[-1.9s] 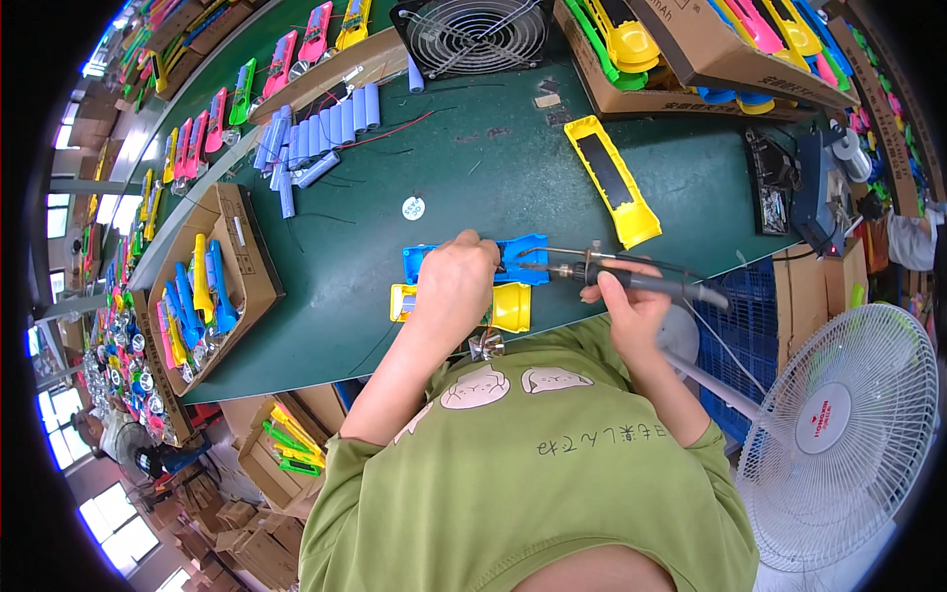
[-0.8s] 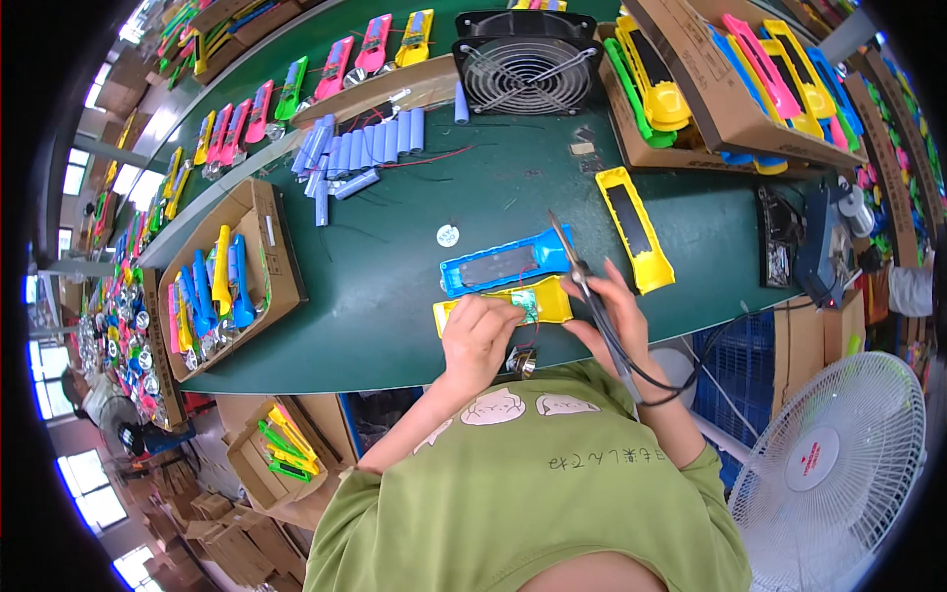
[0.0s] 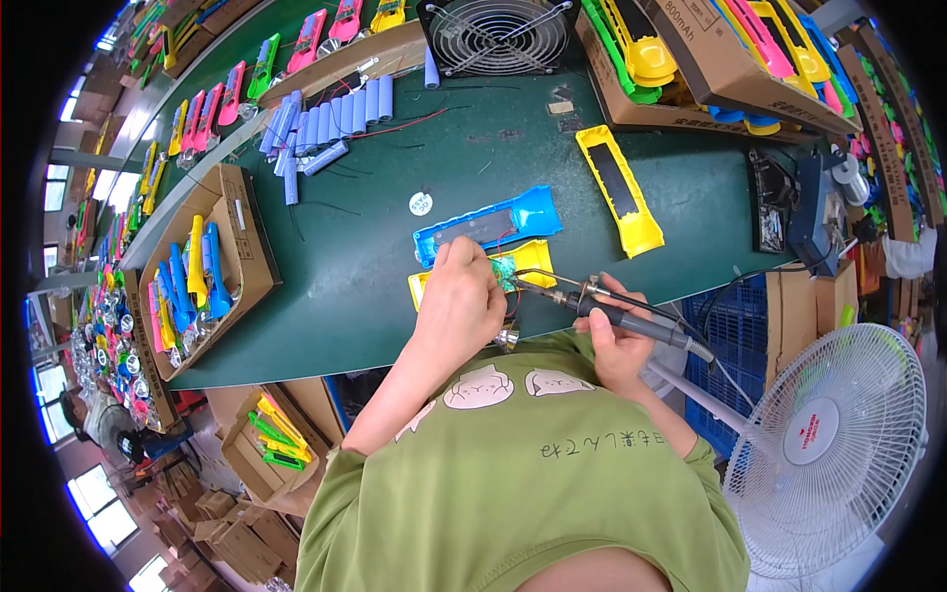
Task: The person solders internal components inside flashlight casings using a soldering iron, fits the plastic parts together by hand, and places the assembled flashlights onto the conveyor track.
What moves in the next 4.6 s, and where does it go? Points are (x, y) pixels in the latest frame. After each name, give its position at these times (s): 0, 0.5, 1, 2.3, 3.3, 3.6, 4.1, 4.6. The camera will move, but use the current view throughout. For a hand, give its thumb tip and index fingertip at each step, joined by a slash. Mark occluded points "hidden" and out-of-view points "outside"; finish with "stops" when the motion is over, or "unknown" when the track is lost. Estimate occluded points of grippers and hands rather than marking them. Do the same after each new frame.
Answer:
soldering iron: (607, 312) (604, 309) (610, 312) (608, 317) (604, 319) (617, 310) (682, 274) (669, 258)
yellow flashlight body with battery: (488, 274) (489, 271) (489, 273) (481, 275) (481, 276) (481, 276) (483, 270) (494, 252)
left hand: (490, 290)/(486, 289) (488, 289)/(484, 288) (488, 287)/(483, 288) (484, 305)/(495, 291) (483, 310)/(500, 290) (484, 308)/(502, 291) (417, 229)/(425, 201) (458, 292)/(425, 276)
right hand: (585, 317)/(595, 296) (581, 314)/(592, 291) (593, 314)/(601, 296) (587, 323)/(597, 304) (585, 323)/(590, 304) (599, 316)/(605, 296) (669, 260)/(681, 246) (655, 251)/(669, 235)

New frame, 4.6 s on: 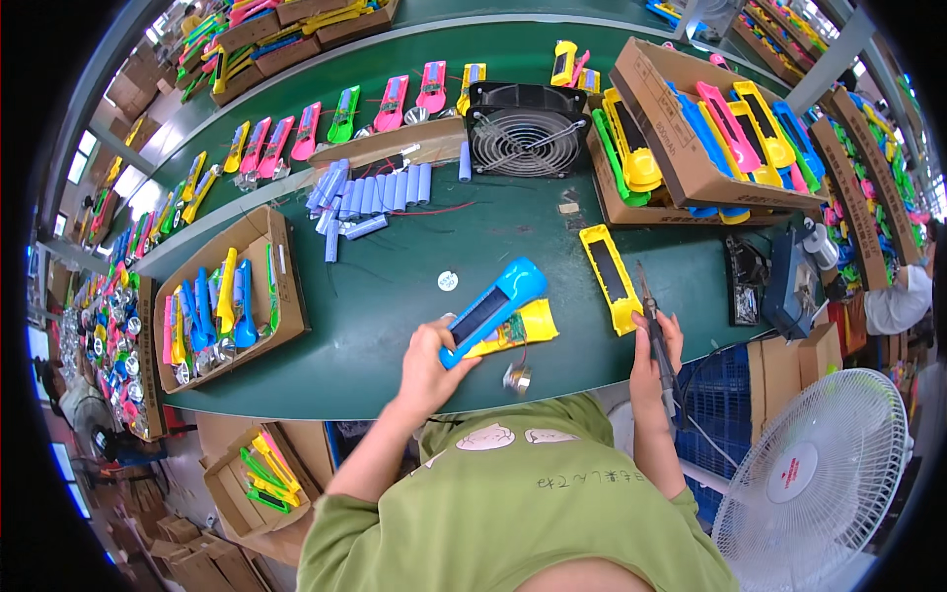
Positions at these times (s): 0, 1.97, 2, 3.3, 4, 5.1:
soldering iron: (656, 337) (630, 336) (629, 336) (596, 335) (592, 336) (609, 353)
blue flashlight cover with solar panel: (491, 311) (461, 46) (461, 46) hidden hidden hidden
yellow flashlight body with battery: (506, 330) (474, 53) (474, 53) hidden hidden hidden
yellow flashlight cover with solar panel: (610, 277) (610, 277) (610, 277) (529, 336) (527, 337) (539, 336)
pink flashlight body with battery: (432, 86) (508, 346) (509, 346) (498, 367) (498, 367) (489, 362)
left hand: (472, 362)/(446, 344) (501, 362)/(516, 316) (507, 359)/(520, 310) (484, 323)/(481, 323) (484, 323)/(486, 324) (526, 363)/(536, 353)
right hand: (644, 332)/(655, 318) (617, 339)/(634, 322) (619, 337)/(634, 321) (578, 331)/(579, 325) (571, 334)/(571, 329) (580, 366)/(604, 330)

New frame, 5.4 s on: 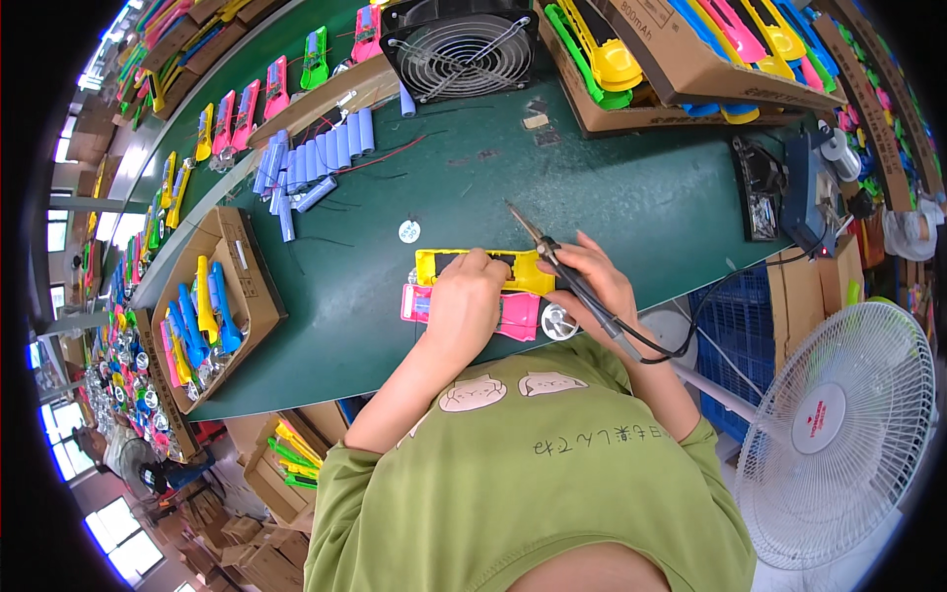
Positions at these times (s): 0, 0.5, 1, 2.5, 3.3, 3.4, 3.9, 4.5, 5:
soldering iron: (574, 281) (613, 271) (605, 271) (569, 269) (607, 314) (604, 312) (618, 313) (615, 315) (608, 323)
yellow flashlight cover with solar panel: (488, 269) (488, 269) (488, 270) (491, 241) stops
pink flashlight body with battery: (471, 311) (471, 311) (471, 311) (489, 289) stops
left hand: (499, 281)/(503, 276) (495, 272)/(495, 272) (493, 272)/(493, 272) (505, 295)/(507, 290) (490, 305)/(487, 301) (490, 305)/(487, 301) (488, 303)/(486, 299) (428, 332)/(449, 318) (485, 317)/(491, 302)
right hand: (550, 296)/(558, 258) (598, 272)/(599, 260) (589, 271)/(591, 262) (545, 317)/(552, 263) (589, 316)/(596, 297) (586, 313)/(594, 295) (599, 315)/(604, 300) (596, 320)/(599, 301) (590, 326)/(596, 309)

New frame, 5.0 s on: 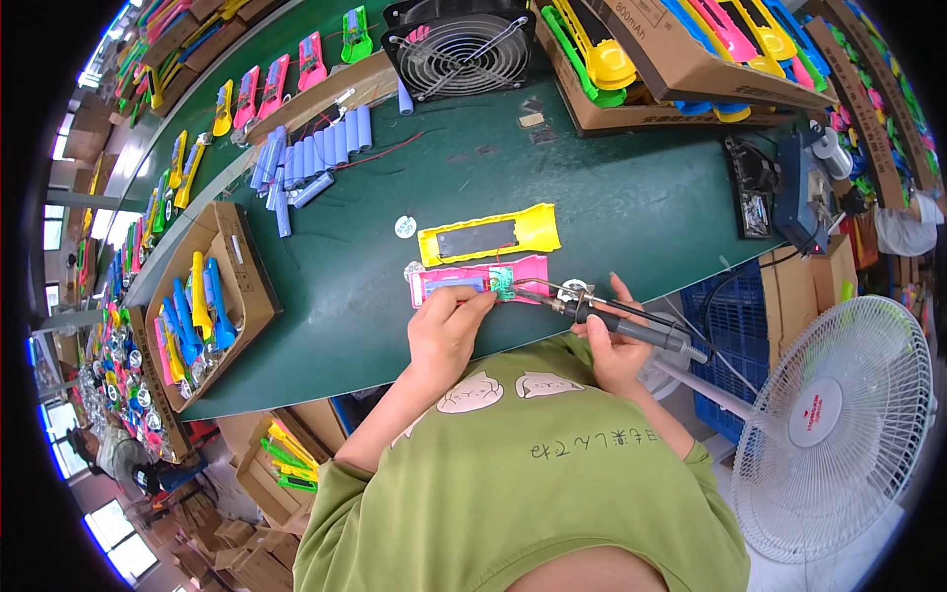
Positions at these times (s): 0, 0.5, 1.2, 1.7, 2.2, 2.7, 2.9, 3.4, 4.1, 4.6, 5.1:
soldering iron: (604, 318) (602, 320) (617, 314) (668, 293) (703, 272) (696, 259) (691, 266) (695, 269) (839, 118) (863, 84) (662, 282)
yellow flashlight cover with solar panel: (488, 237) (488, 237) (488, 237) (487, 235) (481, 240) outside outside outside stops
pink flashlight body with battery: (479, 283) (478, 280) (479, 280) (480, 281) (497, 265) outside outside outside stops
green flashlight body with battery: (355, 34) (355, 34) (355, 34) (355, 34) (355, 34) (355, 34) (355, 34) outside (451, 212) (470, 306) (463, 307)
yellow flashlight cover with solar panel: hidden hidden hidden hidden hidden hidden hidden hidden hidden (794, 26) (572, 256)
left hand: (481, 312)/(488, 297) (484, 314)/(498, 299) (486, 316)/(496, 300) (422, 235)/(432, 213) (462, 295)/(432, 279) (345, 20)/(304, 16) outside/(324, 4) (399, 22)/(413, 13) (431, 253)/(435, 192) (469, 291)/(467, 249) (497, 295)/(498, 286)
right hand: (586, 321)/(592, 304) (584, 325)/(593, 310) (598, 314)/(601, 302) (656, 283)/(668, 266) (694, 259)/(697, 249) (688, 258)/(699, 249) (683, 263)/(695, 252) (688, 266)/(700, 257) (798, 63)/(818, 38) (841, 54)/(843, 37) (644, 264)/(660, 250)

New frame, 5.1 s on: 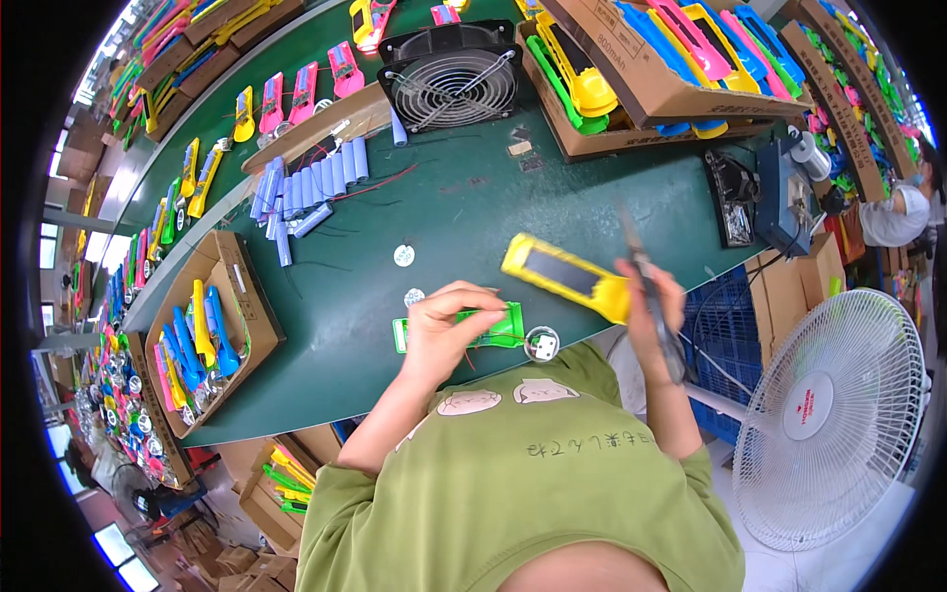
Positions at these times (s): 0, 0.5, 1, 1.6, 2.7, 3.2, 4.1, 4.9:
soldering iron: (651, 296) (584, 298) (556, 284) (570, 284) (585, 295) (605, 295) (592, 298) (534, 329)
yellow flashlight cover with solar panel: (565, 277) (498, 303) (488, 303) (493, 303) (500, 299) (477, 300) stops
left hand: (496, 316)/(498, 308) (446, 302)/(448, 301) (448, 305)/(448, 305) (446, 303)/(446, 307) (499, 325)/(504, 315) (484, 303)/(485, 299) stops
right hand: (633, 281)/(648, 266) (557, 297)/(565, 283) (535, 288)/(536, 281) (546, 288)/(545, 278) (552, 319)/(570, 274) (581, 302)/(587, 284) (571, 301)/(573, 292) (508, 367)/(523, 303)

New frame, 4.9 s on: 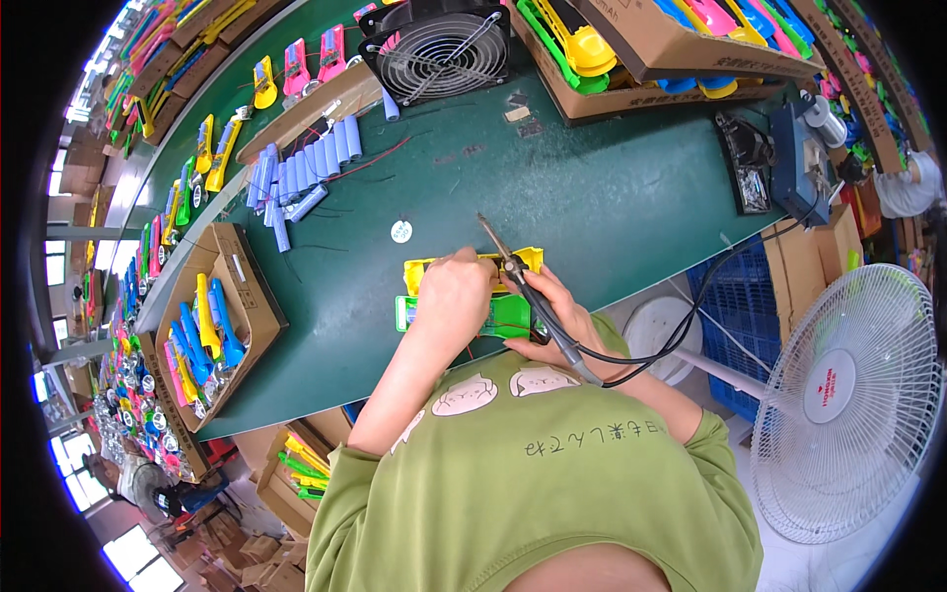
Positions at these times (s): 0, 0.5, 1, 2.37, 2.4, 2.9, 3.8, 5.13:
soldering iron: (539, 303) (565, 255) (620, 306) (622, 301) (623, 301) (613, 303) (613, 305) (606, 307)
green flashlight body with battery: (476, 315) (483, 281) (487, 276) (487, 277) (487, 277) (483, 278) (483, 278) hidden
yellow flashlight cover with solar panel: (476, 272) (487, 230) stops
left hand: (487, 280)/(484, 272) (498, 315)/(505, 301) (497, 294)/(490, 288) (490, 286)/(487, 282) (490, 286)/(487, 281) (420, 331)/(439, 324) (451, 330)/(471, 313) unknown
right hand: (513, 345)/(525, 276) (537, 301)/(531, 233) (601, 306)/(611, 287) (599, 301)/(607, 282) (599, 301)/(607, 282) (592, 309)/(597, 287) (591, 311)/(598, 288) (586, 312)/(592, 293)

